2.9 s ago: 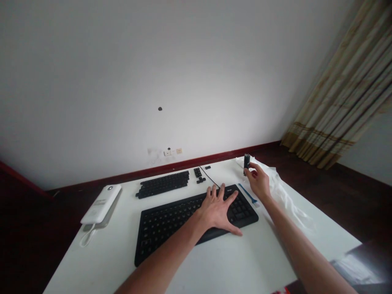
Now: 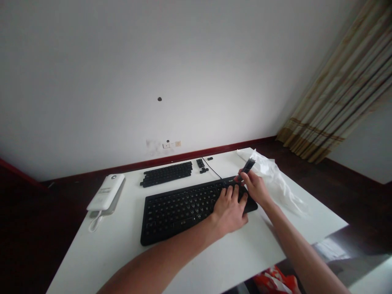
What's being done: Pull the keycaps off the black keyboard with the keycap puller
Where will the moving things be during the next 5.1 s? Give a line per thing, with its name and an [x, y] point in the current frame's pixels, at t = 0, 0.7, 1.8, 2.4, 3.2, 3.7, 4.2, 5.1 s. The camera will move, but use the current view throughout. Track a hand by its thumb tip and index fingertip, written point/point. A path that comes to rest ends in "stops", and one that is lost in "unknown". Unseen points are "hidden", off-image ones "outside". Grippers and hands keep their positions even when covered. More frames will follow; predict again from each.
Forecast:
dark gray keycap puller: [246, 169] [247, 167] [249, 167] [246, 170] [248, 169] [251, 167] [255, 163] [205, 175]
left hand: [248, 213]/[246, 193] [248, 213]/[246, 193] [247, 218]/[245, 188] [247, 214]/[245, 193] [248, 213]/[246, 194] [247, 213]/[245, 195] [242, 187]/[234, 163] [208, 186]/[209, 179]
right hand: [241, 172]/[238, 174] [241, 171]/[239, 171] [241, 171]/[240, 172] [239, 176]/[237, 176] [245, 176]/[240, 179] [245, 172]/[242, 173] [249, 167]/[243, 169] [234, 183]/[233, 183]

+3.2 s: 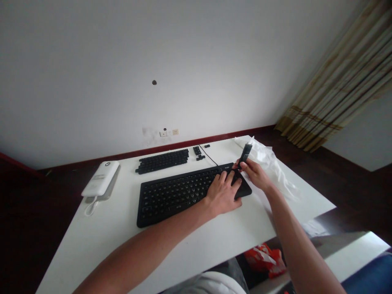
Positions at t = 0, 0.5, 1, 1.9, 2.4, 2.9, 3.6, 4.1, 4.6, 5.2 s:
dark gray keycap puller: [244, 156] [248, 154] [252, 150] [201, 162] [197, 160] [198, 159] [197, 160] [198, 159] [199, 157] [218, 151]
left hand: [241, 198]/[241, 180] [241, 198]/[240, 181] [238, 173]/[231, 149] [204, 172]/[204, 165] [201, 169]/[200, 165] [201, 169]/[201, 163] [200, 169]/[200, 163] [201, 168]/[201, 163] [201, 168]/[201, 160] [206, 173]/[203, 159]
right hand: [241, 162]/[236, 165] [241, 159]/[238, 160] [246, 154]/[239, 156] [229, 169]/[229, 170] [215, 147]/[214, 146] [216, 148]/[215, 145] [213, 146]/[212, 145] [213, 146]/[211, 145] [209, 144]/[208, 144] [213, 156]/[210, 157]

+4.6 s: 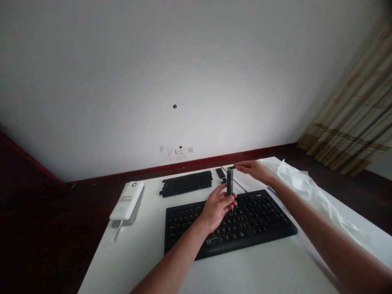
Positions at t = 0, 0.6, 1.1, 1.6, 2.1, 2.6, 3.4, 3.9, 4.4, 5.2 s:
dark gray keycap puller: [230, 183] [251, 177] [299, 177] [293, 179] [289, 180] [286, 180] [284, 182] [285, 181] [287, 181] [289, 181]
left hand: [237, 198]/[231, 186] [241, 203]/[233, 186] [256, 229]/[262, 219] [299, 249]/[289, 213] [298, 243]/[288, 207] [300, 244]/[287, 209] [295, 236]/[285, 209] stops
right hand: [236, 167]/[233, 166] [248, 184]/[241, 183] [291, 182]/[285, 180] [285, 183]/[280, 182] [283, 183]/[278, 183] [281, 185]/[276, 185] [278, 191]/[273, 188] [278, 189]/[274, 187] unknown

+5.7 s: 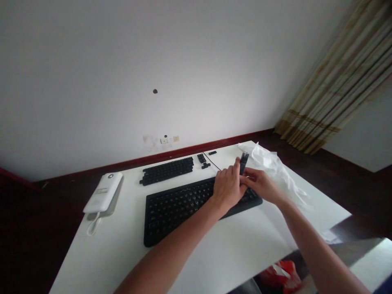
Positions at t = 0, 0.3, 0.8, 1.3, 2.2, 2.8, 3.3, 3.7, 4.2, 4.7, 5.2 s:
dark gray keycap puller: [243, 165] [227, 165] [203, 170] [200, 169] [200, 169] [200, 168] [200, 169] [200, 168] [201, 171] [217, 172] [241, 156]
small black keycap: hidden [245, 174] [233, 160] [224, 154] [219, 152] stops
left hand: [244, 180]/[239, 159] [230, 170]/[229, 168] [210, 174]/[210, 173] [208, 176]/[209, 171] [207, 174]/[209, 171] [207, 174]/[209, 171] [208, 174]/[209, 172] [207, 173]/[209, 172] [204, 173]/[204, 166] [222, 183]/[213, 180] [251, 216]/[238, 180]
right hand: [240, 176]/[237, 177] [244, 175]/[243, 174] [233, 160]/[232, 160] [224, 155]/[226, 152] [220, 153]/[222, 152] [220, 152]/[221, 152] [220, 152]/[220, 152] [220, 152]/[221, 152] [220, 167]/[221, 171] [217, 178]/[214, 178] [236, 154]/[238, 158]

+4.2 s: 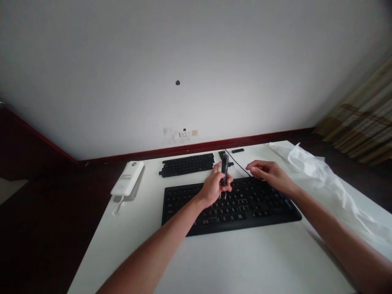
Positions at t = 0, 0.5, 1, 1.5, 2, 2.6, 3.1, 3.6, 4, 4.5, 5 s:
dark gray keycap puller: [225, 170] [245, 174] [276, 158] [284, 162] [282, 166] [284, 168] [287, 170] [288, 178] [291, 175] [285, 172] [282, 170]
left hand: [228, 173]/[227, 164] [251, 187]/[239, 182] [286, 233]/[272, 186] [286, 228]/[279, 190] [284, 227]/[275, 186] [285, 226]/[275, 194] [282, 222]/[278, 199] [281, 221]/[281, 202] stops
right hand: [249, 168]/[248, 173] [246, 181]/[240, 180] [269, 154]/[270, 159] [281, 158]/[274, 164] [277, 164]/[271, 169] [277, 172]/[270, 175] [275, 184]/[267, 185] [281, 192]/[273, 192] [284, 189]/[276, 189] [274, 183]/[265, 185] [273, 180]/[264, 182]

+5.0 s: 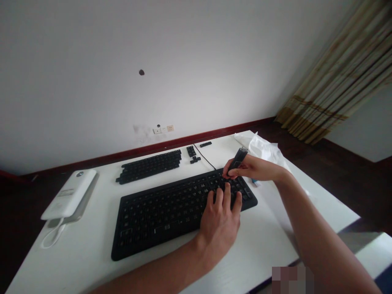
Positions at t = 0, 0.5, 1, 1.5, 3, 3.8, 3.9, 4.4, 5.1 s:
dark gray keycap puller: [237, 162] [236, 169] [240, 169] [245, 166] [246, 156] [245, 163] [245, 165] [250, 166] [249, 158]
left hand: [239, 213]/[240, 191] [239, 213]/[239, 192] [238, 213]/[239, 191] [238, 212]/[240, 192] [238, 215]/[240, 186] [240, 214]/[244, 195] [242, 214]/[246, 197] [241, 214]/[245, 194] [240, 213]/[246, 194]
right hand: [229, 174]/[224, 176] [225, 180]/[224, 181] [234, 185]/[227, 183] [239, 181]/[231, 180] [237, 168]/[232, 170] [238, 176]/[231, 177] [238, 179]/[231, 178] [244, 181]/[234, 179] [240, 171]/[231, 171]

